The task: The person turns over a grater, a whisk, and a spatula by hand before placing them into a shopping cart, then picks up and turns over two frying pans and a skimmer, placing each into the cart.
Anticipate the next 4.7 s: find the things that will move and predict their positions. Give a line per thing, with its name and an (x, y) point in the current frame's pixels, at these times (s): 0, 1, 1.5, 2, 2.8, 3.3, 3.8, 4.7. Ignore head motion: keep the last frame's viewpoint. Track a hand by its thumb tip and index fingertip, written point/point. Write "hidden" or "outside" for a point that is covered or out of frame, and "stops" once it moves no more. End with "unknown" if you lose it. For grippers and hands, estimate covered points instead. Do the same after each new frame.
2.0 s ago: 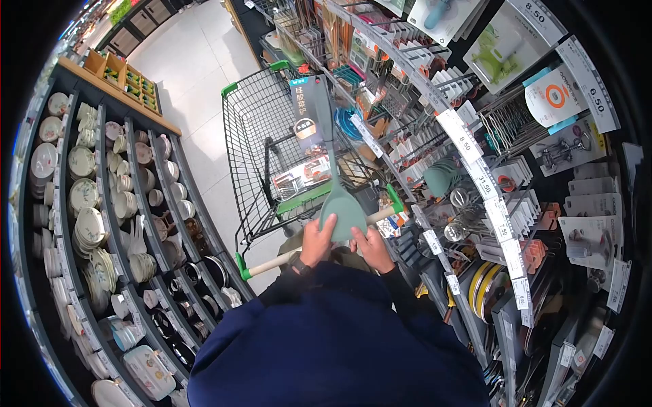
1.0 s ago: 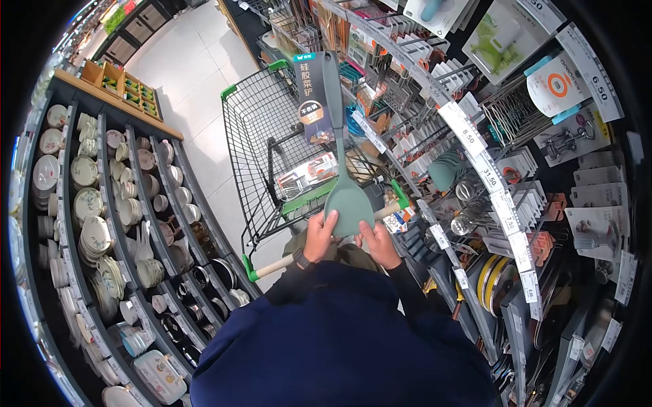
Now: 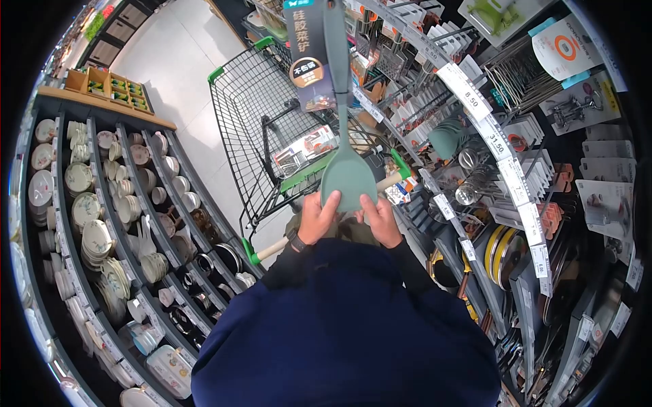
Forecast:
green silicone spatula with card label: (342, 112) (337, 120) (319, 151) (357, 153) (353, 149) (354, 154) (356, 157) (376, 173)
left hand: (336, 193)/(340, 202) (338, 195)/(344, 205) (354, 188)/(343, 160) (365, 222)/(365, 210) (367, 222)/(362, 213) (370, 219)/(367, 211) (369, 224)/(363, 204) (358, 238)/(362, 237)
right hand: (362, 196)/(357, 210) (359, 197)/(359, 211) (350, 219)/(354, 210) (360, 166)/(342, 156) (357, 178)/(343, 161) (357, 184)/(344, 166) (359, 180)/(348, 177) (371, 170)/(382, 192)

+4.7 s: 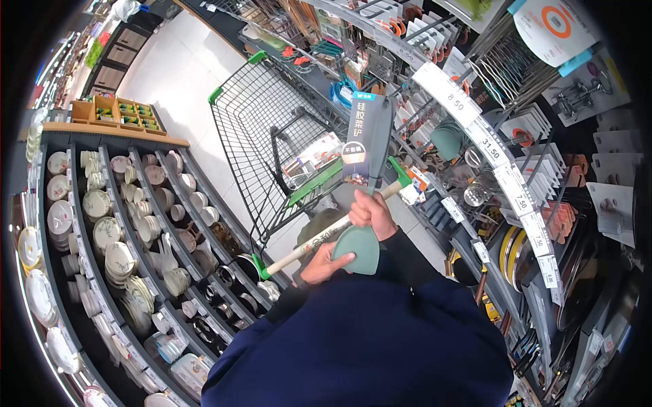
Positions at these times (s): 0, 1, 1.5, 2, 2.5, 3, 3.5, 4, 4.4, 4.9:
green silicone spatula with card label: (369, 188) (328, 171) (295, 164) (314, 168) (314, 156) (310, 165) stops
green silicone spatula with card label: hidden (450, 121) (450, 121) (450, 121) (450, 121) (450, 121) (472, 129) (455, 175) (443, 194) (395, 203)
left hand: (354, 256)/(359, 254) (289, 231)/(296, 227) (267, 178)/(271, 182) (291, 180)/(285, 179) (305, 162)/(294, 150) (334, 163)/(334, 146) (375, 192)/(378, 174) (407, 221)/(412, 205) (389, 237)/(397, 220) (368, 251)/(373, 243)
right hand: (359, 189)/(373, 210) (303, 173)/(299, 181) (351, 173)/(357, 176) (360, 167)/(365, 173) (363, 170)/(367, 175) (412, 152)/(421, 148) (451, 140)/(462, 138) (445, 194)/(455, 193) (431, 207)/(439, 207) (382, 218)/(389, 216)

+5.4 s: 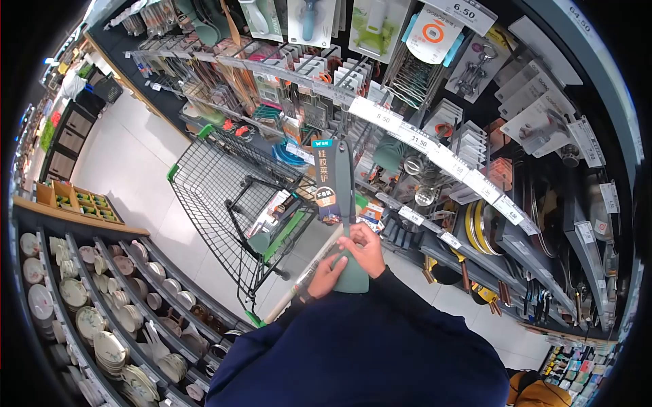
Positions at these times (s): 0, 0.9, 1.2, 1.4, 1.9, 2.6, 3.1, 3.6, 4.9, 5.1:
green silicone spatula with card label: (347, 217) (350, 214) (349, 211) (355, 214) (363, 218) (366, 219) (362, 218) (357, 214) (342, 192) (346, 190)
left hand: (345, 259)/(352, 257) (350, 256)/(350, 248) (344, 253)/(340, 255) (343, 255)/(338, 258) (348, 259)/(343, 261) (350, 259)/(346, 261) (348, 258)/(344, 260) (346, 256)/(342, 257) (330, 264)/(343, 252) (343, 263)/(344, 254)
right hand: (341, 239)/(346, 233) (348, 237)/(351, 232) (358, 220)/(361, 207) (383, 172)/(388, 150) (386, 151)/(384, 143) (386, 151)/(390, 140) (381, 149)/(383, 137) (404, 168)/(390, 161) (334, 228)/(333, 226) (336, 227)/(334, 225)

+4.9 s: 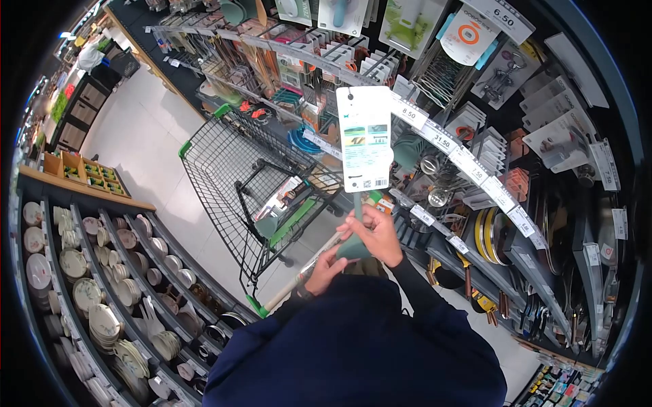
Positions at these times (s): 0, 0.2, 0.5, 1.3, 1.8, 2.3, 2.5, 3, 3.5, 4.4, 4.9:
green silicone spatula with card label: (360, 183) (364, 182) (369, 182) (358, 191) (357, 186) (260, 199) (259, 208) (279, 205) (282, 219) stops
wire shopping cart with green trim: (263, 198) (263, 198) (263, 198) (263, 198) (263, 198) (263, 198) (263, 198) (263, 198) (263, 198) (267, 199) (282, 214)
left hand: (340, 256)/(353, 244) (352, 256)/(355, 247) (355, 254)/(357, 247) (345, 249)/(369, 249) (316, 256)/(332, 239) (238, 237)/(244, 238) (240, 225)/(237, 237) (273, 214)/(266, 212) (271, 225)/(261, 220) (289, 242)/(290, 239) (305, 266)/(299, 256)
right hand: (349, 219)/(348, 218) (351, 219)/(349, 216) (358, 216)/(353, 212) (348, 217)/(347, 211) (341, 215)/(345, 210) (309, 243)/(307, 233) (322, 249)/(321, 241) (321, 248)/(320, 243) (330, 238)/(329, 234) (342, 215)/(341, 202) (359, 235)/(356, 226)

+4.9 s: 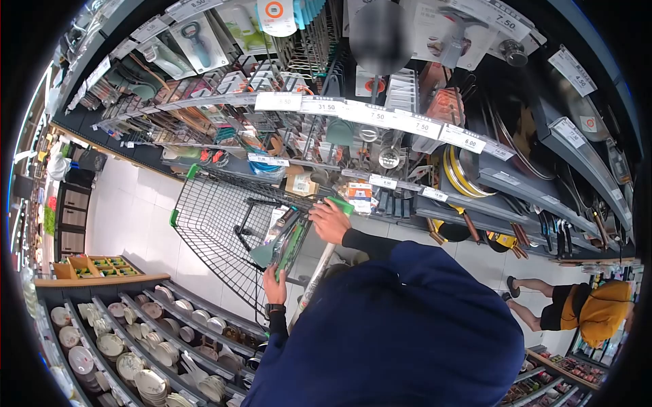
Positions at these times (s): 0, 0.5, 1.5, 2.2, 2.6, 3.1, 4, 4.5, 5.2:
steel skimmer with white and orange card: (390, 144) (393, 161) (397, 169) (396, 199) (387, 216) (389, 219) (377, 213) (381, 203) (372, 204)
wire shopping cart with green trim: (250, 234) (270, 239) (277, 239) stops
left hand: (283, 271)/(276, 265) (293, 277)/(286, 272) (389, 239)/(369, 214) (376, 209)/(356, 198) (364, 196)/(368, 188) (369, 201)/(374, 195) (368, 201)/(363, 193) (384, 194)/(376, 192) (355, 195)/(359, 187)
right hand: (317, 225)/(312, 218) (391, 160)/(397, 158) (404, 164)/(407, 164) (405, 208)/(400, 205) (396, 223)/(389, 222) (397, 228)/(391, 229) (394, 225)/(388, 235) (396, 218)/(393, 227) (385, 217)/(381, 227)

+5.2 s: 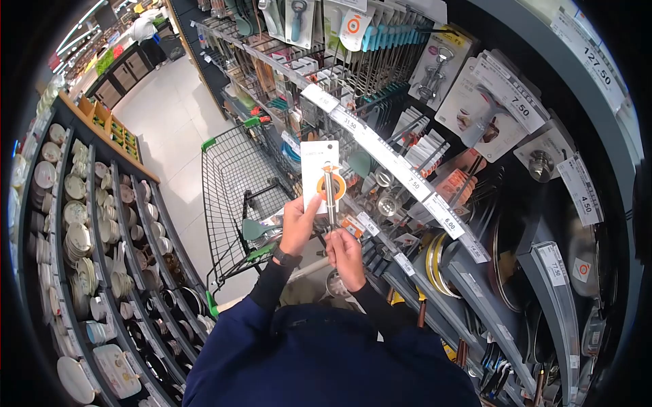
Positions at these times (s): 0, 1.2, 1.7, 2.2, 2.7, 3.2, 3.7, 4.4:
steel skimmer with white and orange card: (332, 219) (333, 218) (337, 217) (331, 220) (321, 237) (283, 234) (266, 223) (279, 227)
left hand: (319, 196)/(328, 195) (302, 205)/(315, 198) (322, 268)/(339, 271) (328, 277)/(348, 277) (326, 279)/(334, 279) (276, 255)/(280, 256) (251, 231)/(252, 232) (267, 235)/(268, 234)
right hand: (334, 233)/(326, 240) (336, 232)/(321, 230) (334, 229)/(320, 222) (327, 234)/(312, 230) (320, 239)/(313, 243) (282, 253)/(283, 249) (287, 255)/(287, 253) (289, 253)/(287, 250)

